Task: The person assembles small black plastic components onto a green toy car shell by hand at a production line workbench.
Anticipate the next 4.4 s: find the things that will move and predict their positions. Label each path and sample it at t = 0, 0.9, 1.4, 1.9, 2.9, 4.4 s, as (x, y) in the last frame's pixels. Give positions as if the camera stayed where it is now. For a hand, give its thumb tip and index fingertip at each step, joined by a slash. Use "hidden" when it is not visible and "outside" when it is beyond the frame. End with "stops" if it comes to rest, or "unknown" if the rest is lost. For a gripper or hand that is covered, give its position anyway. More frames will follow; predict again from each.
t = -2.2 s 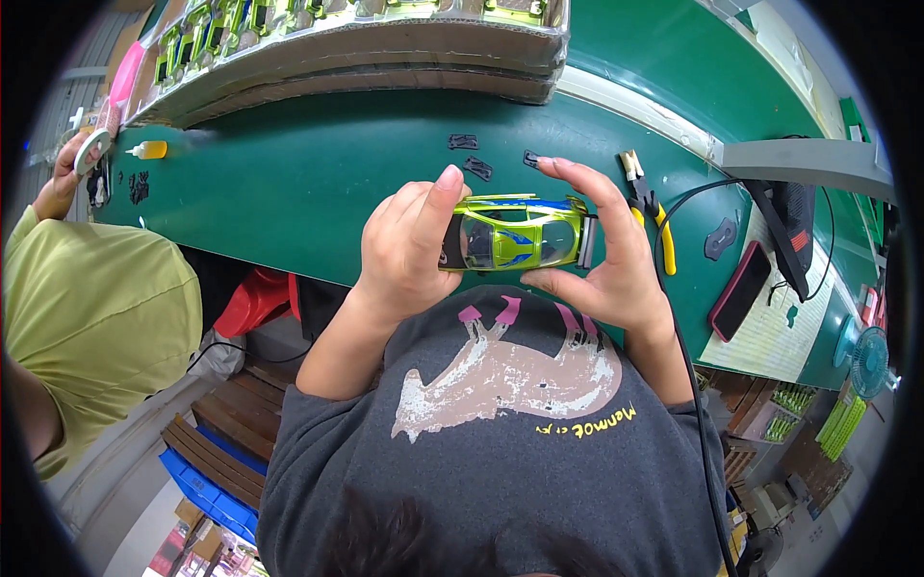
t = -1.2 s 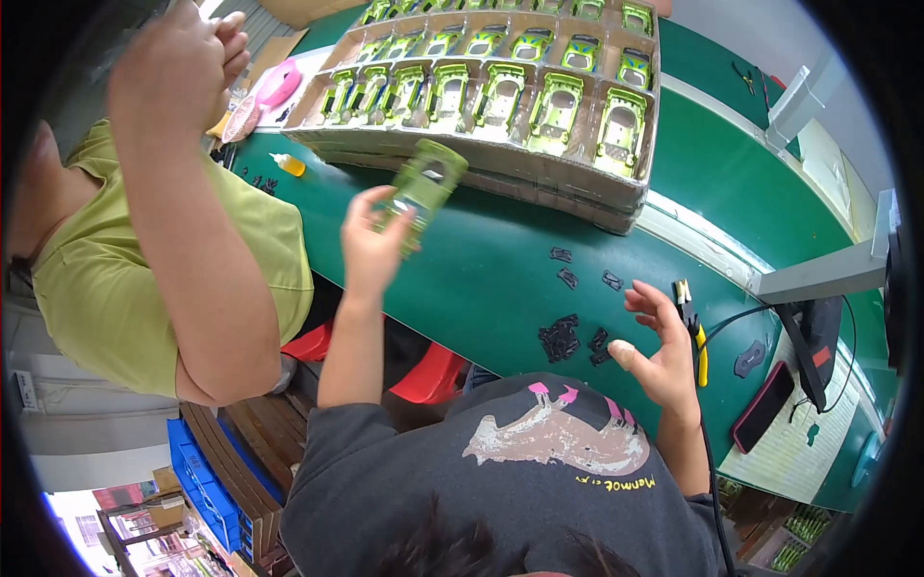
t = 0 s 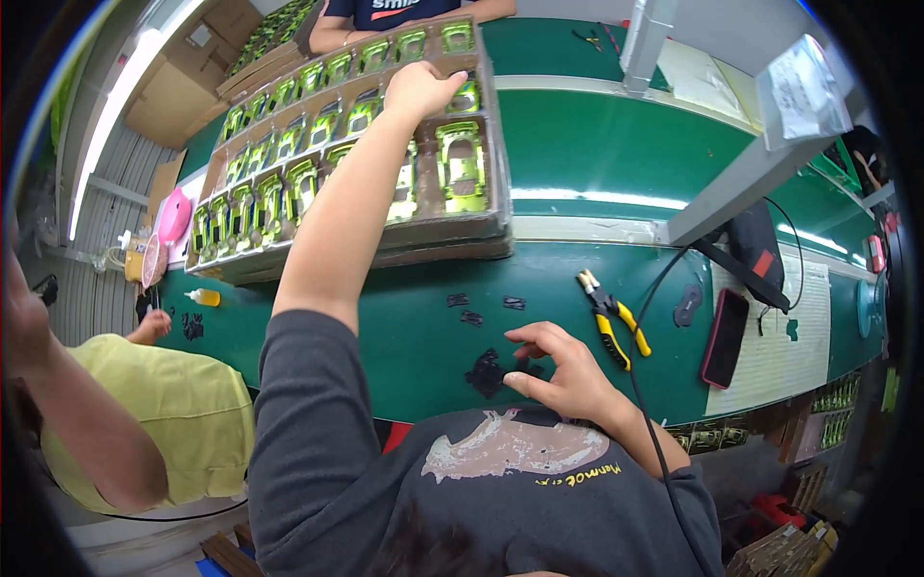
green toy car shell: (462, 95) (503, 292) (501, 378) (525, 397) (496, 322) (500, 325)
small black plastic part: (523, 358) (523, 358) hidden hidden hidden (502, 358)
left hand: (461, 76)/(434, 76) (494, 328)/(477, 315) (460, 370)/(488, 332) (483, 387)/(529, 335) (465, 346)/(467, 311) (475, 352)/(472, 321)
right hand: (508, 380)/(510, 337) (526, 319)/(524, 285) (525, 368)/(508, 348) (549, 362)/(529, 351) (519, 363)/(509, 340) (511, 359)/(508, 353)

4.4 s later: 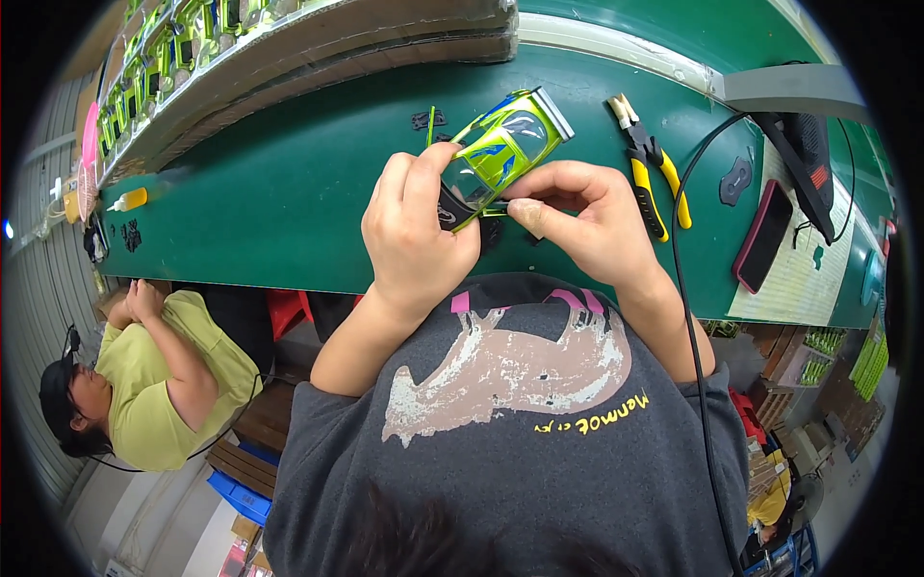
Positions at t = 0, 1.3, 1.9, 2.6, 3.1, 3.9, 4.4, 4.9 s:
green toy car shell: (495, 156) (524, 145) (520, 156) (516, 163) (496, 156) (383, 151) (437, 186) (519, 285)
small black plastic part: hidden hidden hidden hidden hidden (516, 124) (551, 164) (544, 213)
small black plastic part: (497, 206) (542, 212) (533, 224) (513, 232) (502, 223) (397, 222) (427, 255) (477, 328)
left hand: (453, 195)/(449, 149) (498, 219)/(523, 187) (492, 231)/(510, 212) (468, 211)/(466, 144) (451, 203)/(441, 140) (373, 183)/(336, 149) (405, 220)/(392, 158) (483, 272)/(482, 180)
right hand: (511, 209)/(505, 198) (535, 211)/(548, 200) (531, 235)/(547, 223) (511, 241)/(524, 228) (526, 237)/(537, 190) (511, 131)/(521, 104) (545, 173)/(547, 157) (558, 212)/(556, 193)

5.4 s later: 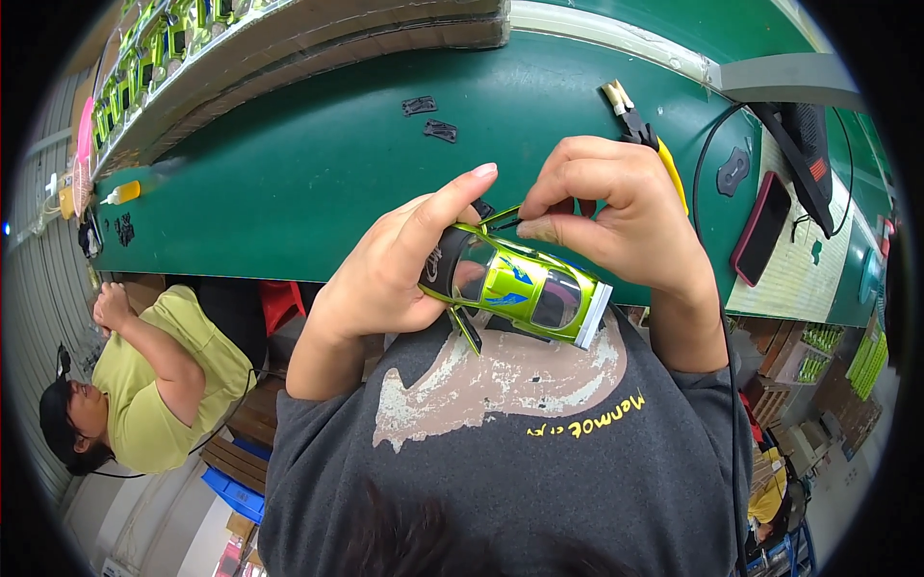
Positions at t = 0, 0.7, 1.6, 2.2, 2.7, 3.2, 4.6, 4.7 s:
green toy car shell: (514, 286) (527, 296) (528, 243) (489, 157) (479, 145) (547, 323) (509, 193) (507, 191)
small black plastic part: (507, 222) (520, 216) hidden hidden hidden (534, 234) hidden hidden
small black plastic part: (468, 327) (473, 336) (438, 221) (416, 151) (404, 149) (484, 364) hidden hidden
left hand: (476, 277)/(493, 170) (485, 282)/(503, 216) (475, 246)/(484, 201) (452, 176)/(495, 186) (449, 178)/(484, 172) (474, 293)/(511, 255) (461, 215)/(449, 131) (459, 214)/(445, 128)
right hand: (529, 227)/(534, 212) (523, 221)/(535, 198) (542, 216)/(538, 176) (538, 223)/(527, 196) (535, 203)/(524, 178) (550, 240)/(545, 209) (546, 254)/(545, 116) (532, 266)/(552, 105)

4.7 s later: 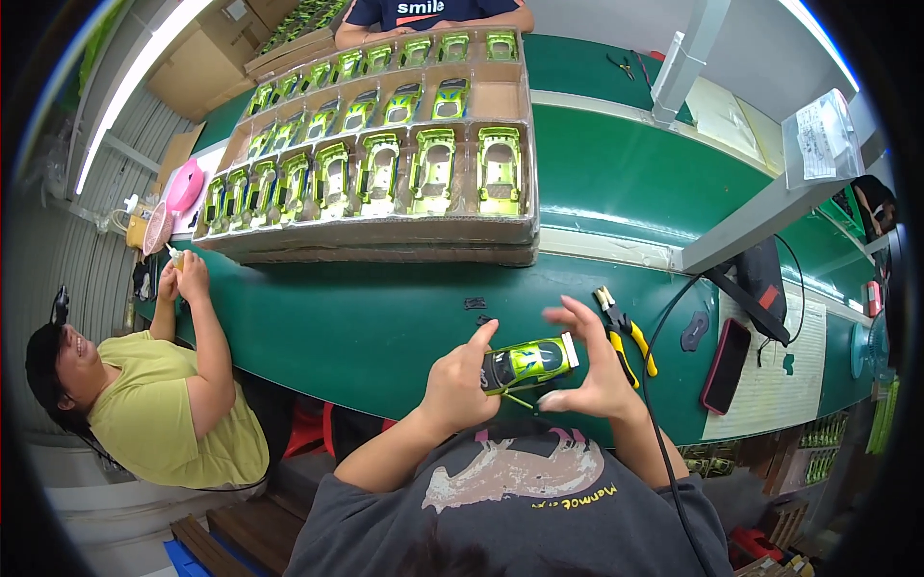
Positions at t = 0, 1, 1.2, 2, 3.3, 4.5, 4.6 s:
green toy car shell: (525, 364) (511, 386) (551, 379) (559, 367) (496, 339) (526, 351) (526, 352)
left hand: (492, 379)/(491, 320) (490, 398)/(493, 335) (517, 395)/(533, 329) (533, 382)/(541, 317) (457, 343)/(440, 288) (496, 341)/(491, 281) (493, 344)/(492, 282)
right hand: (539, 403)/(555, 307) (519, 408)/(503, 364) (545, 406)/(533, 361) (536, 396)/(539, 346) (537, 406)/(585, 293) (542, 396)/(573, 303) (543, 393)/(572, 303)

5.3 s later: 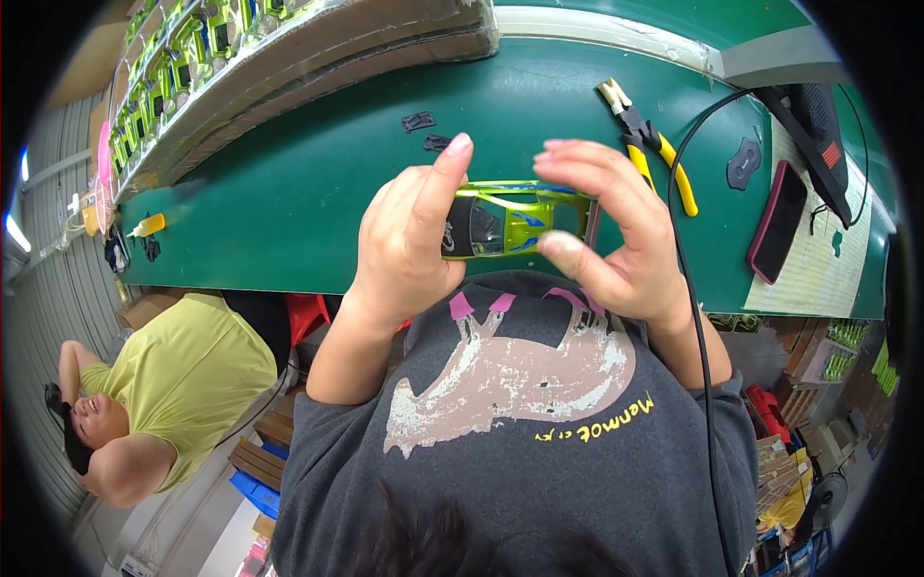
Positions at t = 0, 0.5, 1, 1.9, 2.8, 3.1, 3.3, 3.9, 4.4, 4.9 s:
green toy car shell: (513, 221) (524, 214) (313, 81) outside hidden hidden hidden hidden hidden hidden
green toy car shell: outside outside outside outside (484, 144) (512, 247) (508, 264) (507, 287) (475, 202) (463, 165)
left hand: (469, 216)/(460, 133) (481, 231)/(487, 145) (283, 128)/(290, 110) outside (447, 198)/(436, 183) (470, 232)/(521, 192) (458, 245)/(504, 196) (450, 284)/(507, 193) (424, 232)/(442, 180) (410, 200)/(416, 147)
right hand: (540, 243)/(543, 176) (525, 248)/(510, 183) (545, 220)/(565, 115) (539, 234)/(557, 152) (500, 212)/(518, 141) (524, 267)/(498, 202) (522, 256)/(500, 228) (526, 270)/(521, 252) (509, 258)/(483, 226) (498, 241)/(478, 213)

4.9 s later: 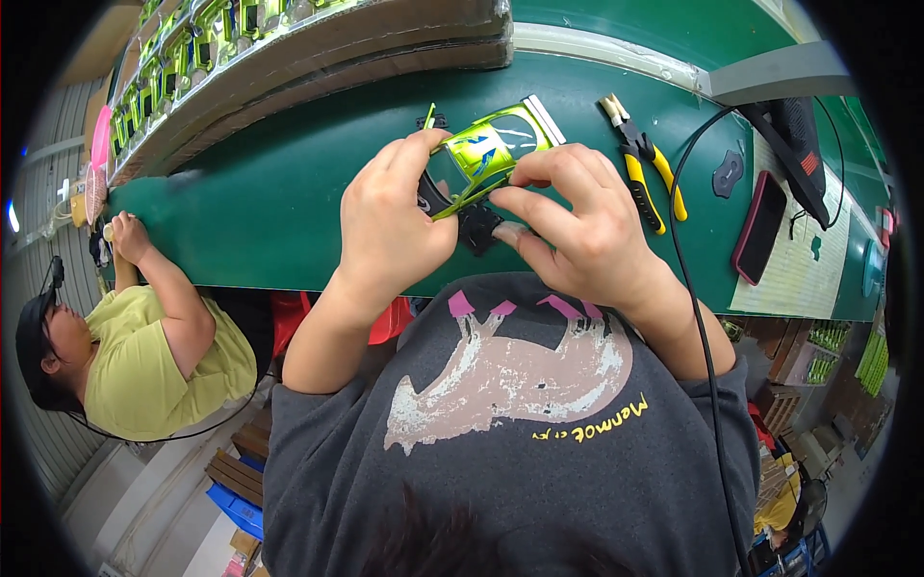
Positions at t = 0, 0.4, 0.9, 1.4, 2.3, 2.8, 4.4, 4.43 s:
green toy car shell: (488, 156) (496, 135) (435, 134) (500, 155) (533, 166) (536, 169) (543, 162) (543, 163)
small black plastic part: hidden hidden (542, 230) (518, 196) (519, 222) (521, 222) (552, 227) (551, 227)
left hand: (430, 189)/(443, 138) (437, 177)/(446, 115) (401, 184)/(393, 132) (443, 197)/(450, 139) (471, 208)/(485, 145) (474, 210)/(491, 148) (509, 237)/(522, 215) (509, 236)/(520, 215)
right hand: (515, 230)/(502, 199) (530, 209)/(510, 175) (556, 237)/(539, 217) (533, 196)/(530, 180) (533, 223)/(522, 215) (534, 221)/(520, 211) (543, 238)/(555, 216) (542, 240)/(554, 218)

